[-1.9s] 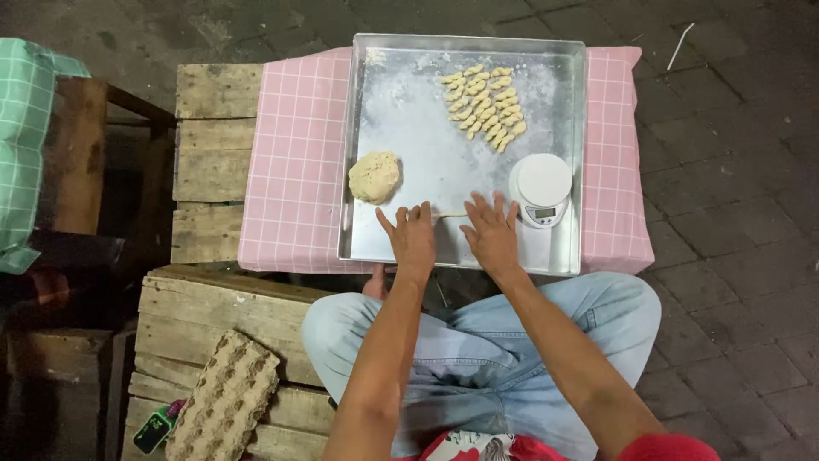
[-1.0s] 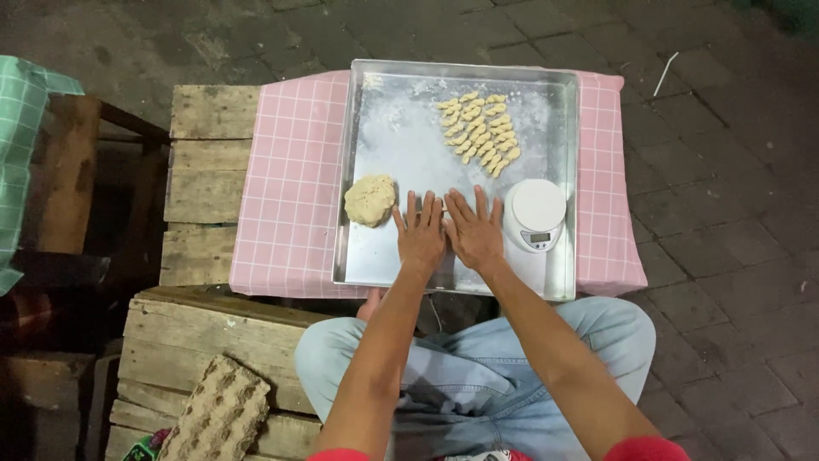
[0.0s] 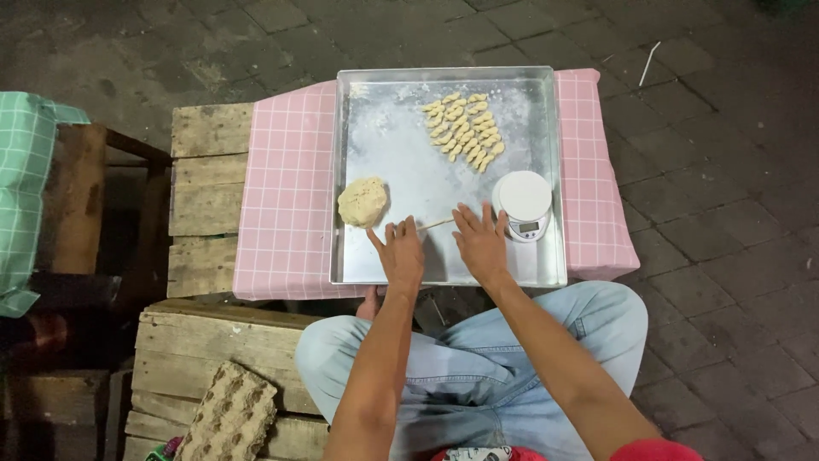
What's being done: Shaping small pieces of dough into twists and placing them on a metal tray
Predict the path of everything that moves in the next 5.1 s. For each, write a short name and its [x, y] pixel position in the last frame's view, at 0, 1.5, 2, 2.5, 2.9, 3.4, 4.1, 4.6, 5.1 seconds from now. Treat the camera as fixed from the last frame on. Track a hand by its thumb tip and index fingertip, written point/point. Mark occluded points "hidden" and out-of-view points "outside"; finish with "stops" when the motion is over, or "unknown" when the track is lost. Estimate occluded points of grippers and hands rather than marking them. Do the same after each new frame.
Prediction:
thin dough strip: [435, 224] [448, 229] [459, 219] [499, 246] [502, 237] [500, 230] [507, 235] stops
left hand: [411, 239]/[410, 219] [431, 251]/[428, 223] [452, 225]/[446, 226] [493, 242]/[493, 237] [501, 245]/[502, 233] [502, 235]/[505, 227] [511, 241]/[511, 236] [512, 235]/[511, 232] [514, 242]/[517, 232]
right hand: [455, 231]/[455, 209] [455, 248]/[459, 225] [486, 251]/[492, 238] [509, 238]/[498, 239] [519, 238]/[520, 236] [512, 235]/[512, 231] [513, 247]/[509, 242] [518, 245]/[519, 233] [519, 243]/[526, 234]

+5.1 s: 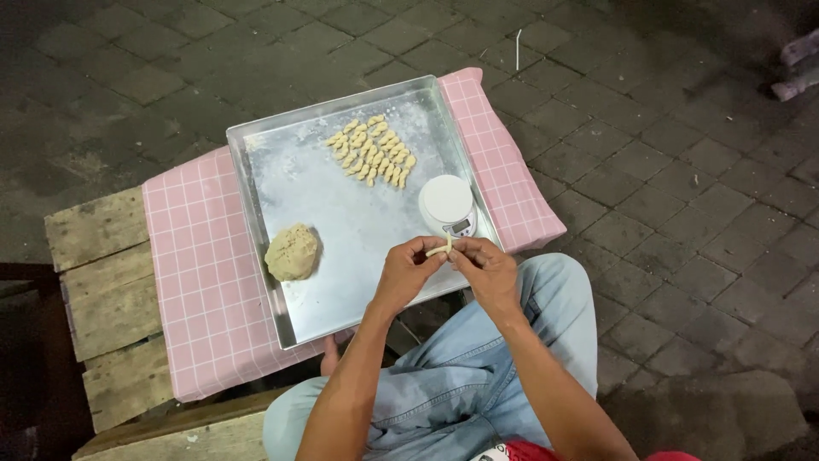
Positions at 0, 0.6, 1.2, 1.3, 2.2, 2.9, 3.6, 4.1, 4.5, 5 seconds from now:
left hand: [447, 256]/[446, 246] [445, 258]/[444, 247] [450, 258]/[452, 246] [446, 258]/[449, 246] [439, 243]/[426, 237] [435, 251]/[431, 237] [437, 244]/[435, 236] [436, 243]/[434, 237] [434, 245]/[436, 235] [435, 243]/[428, 234]
right hand: [451, 255]/[454, 245] [455, 255]/[455, 246] [457, 255]/[458, 245] [457, 255]/[457, 244] [446, 256]/[447, 244] [447, 252]/[445, 239] [445, 255]/[443, 238] [443, 255]/[441, 238] [443, 258]/[437, 241] [443, 256]/[434, 236]

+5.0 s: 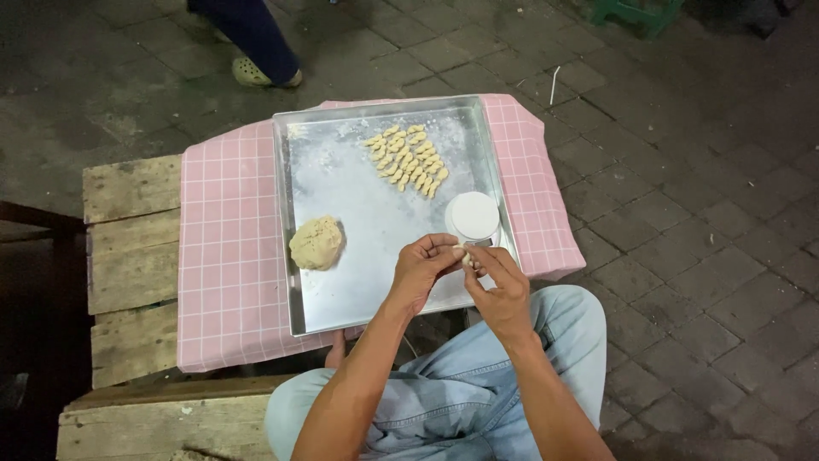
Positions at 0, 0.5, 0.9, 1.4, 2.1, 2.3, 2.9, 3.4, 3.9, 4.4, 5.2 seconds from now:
thin dough strip: [466, 256] [463, 255] [443, 240] [419, 251] [433, 254] [434, 253] [426, 192] [420, 180] [414, 181] hidden hidden
left hand: [462, 251]/[455, 241] [456, 249]/[457, 245] [436, 243]/[431, 235] [412, 255]/[410, 252] [432, 263]/[427, 252] [429, 259]/[428, 253] [425, 198]/[423, 194] [421, 187]/[420, 182] [413, 192]/[412, 174] [326, 256]/[309, 245] [318, 252]/[315, 259]
right hand: [470, 263]/[466, 243] [467, 265]/[469, 243] [451, 245]/[458, 224] [459, 254]/[457, 237] [569, 267]/[571, 260] [570, 265]/[571, 258] [565, 265]/[568, 256] [561, 265]/[561, 257] [559, 270]/[558, 261] [554, 274]/[554, 263] [551, 278]/[551, 267]

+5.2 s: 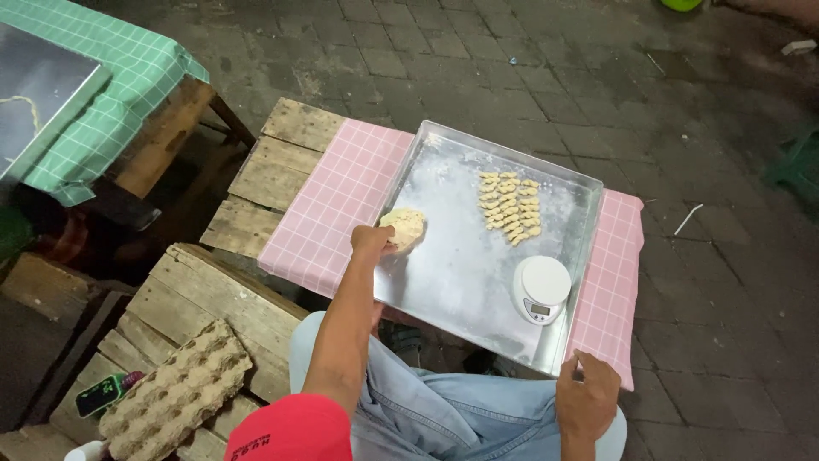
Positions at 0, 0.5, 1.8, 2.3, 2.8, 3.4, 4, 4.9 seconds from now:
small dough piece: hidden [395, 235] [441, 227] [446, 226] [491, 250] [482, 245] [512, 254] [559, 269]
left hand: [390, 231]/[385, 236] [392, 229]/[393, 230] [437, 227]/[432, 222] [443, 225]/[436, 222] [483, 249]/[478, 240] [475, 245]/[476, 239] [396, 211]/[386, 210] [477, 254]/[475, 250]
right hand: [575, 366]/[580, 355] [573, 371]/[578, 361] [543, 229]/[548, 223] [528, 241]/[528, 229] [488, 258]/[497, 250] [500, 259]/[502, 255] [412, 233]/[417, 229] [568, 286]/[577, 287]

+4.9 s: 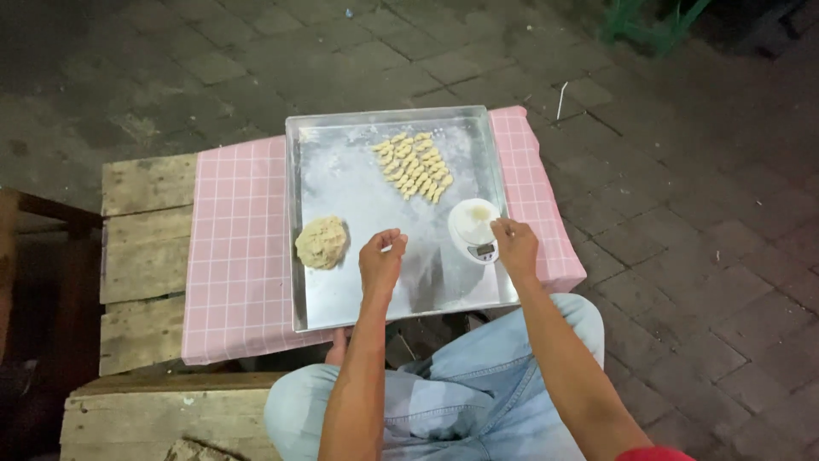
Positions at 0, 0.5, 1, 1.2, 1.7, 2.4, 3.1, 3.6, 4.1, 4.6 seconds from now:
small dough piece: [479, 213] [461, 246] [470, 253] [475, 256] [488, 266] [483, 265] [476, 258] [473, 260] [465, 259] [448, 255]
left hand: [401, 238]/[397, 234] [432, 260]/[422, 242] [454, 274]/[452, 237] [467, 270]/[456, 232] [470, 271]/[472, 262] [468, 264]/[470, 271] [462, 257]/[466, 254] [465, 259]/[470, 263] [456, 252]/[460, 259] [468, 261]/[474, 259]
right hand: [493, 225]/[500, 221] [462, 239]/[464, 240] [468, 264]/[458, 266] [485, 267]/[478, 262] [498, 264]/[488, 259] [490, 269]/[492, 265] [486, 269]/[484, 260] [467, 271]/[470, 264] [475, 263]/[475, 253] [483, 243]/[474, 222]

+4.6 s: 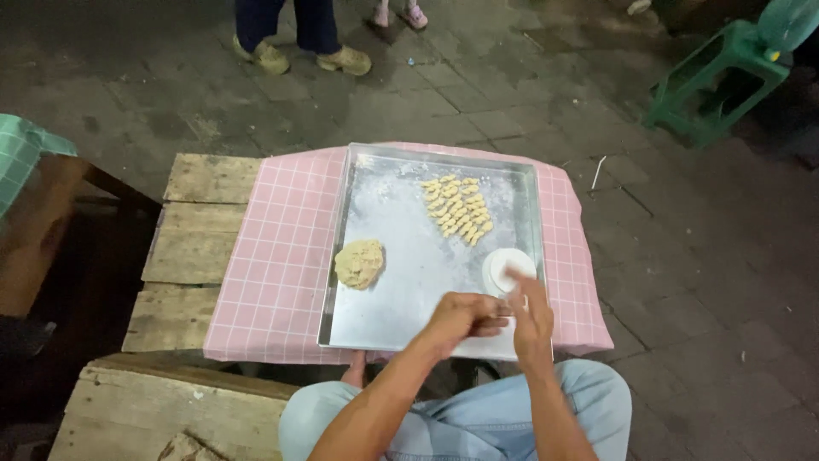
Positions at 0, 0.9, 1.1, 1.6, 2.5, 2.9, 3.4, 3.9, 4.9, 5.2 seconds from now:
small dough piece: [476, 297] [447, 285] [444, 286] [475, 279] [466, 285] [478, 295] [485, 292] [470, 298] [445, 308] hidden
left hand: [495, 307]/[500, 305] [441, 263]/[456, 251] [439, 265]/[445, 249] [468, 276]/[468, 268] [457, 286]/[461, 279] [472, 289]/[473, 295] [482, 290]/[483, 292] [475, 313]/[496, 302] [411, 265]/[405, 254] [383, 251]/[376, 241]
right hand: [514, 292]/[507, 270] [506, 262]/[483, 219] [432, 295]/[444, 267] [467, 288]/[482, 262] [471, 292]/[475, 282] [475, 302]/[478, 283] [478, 297]/[479, 290] [467, 308]/[476, 266] [441, 315]/[444, 301] [427, 309]/[425, 301]

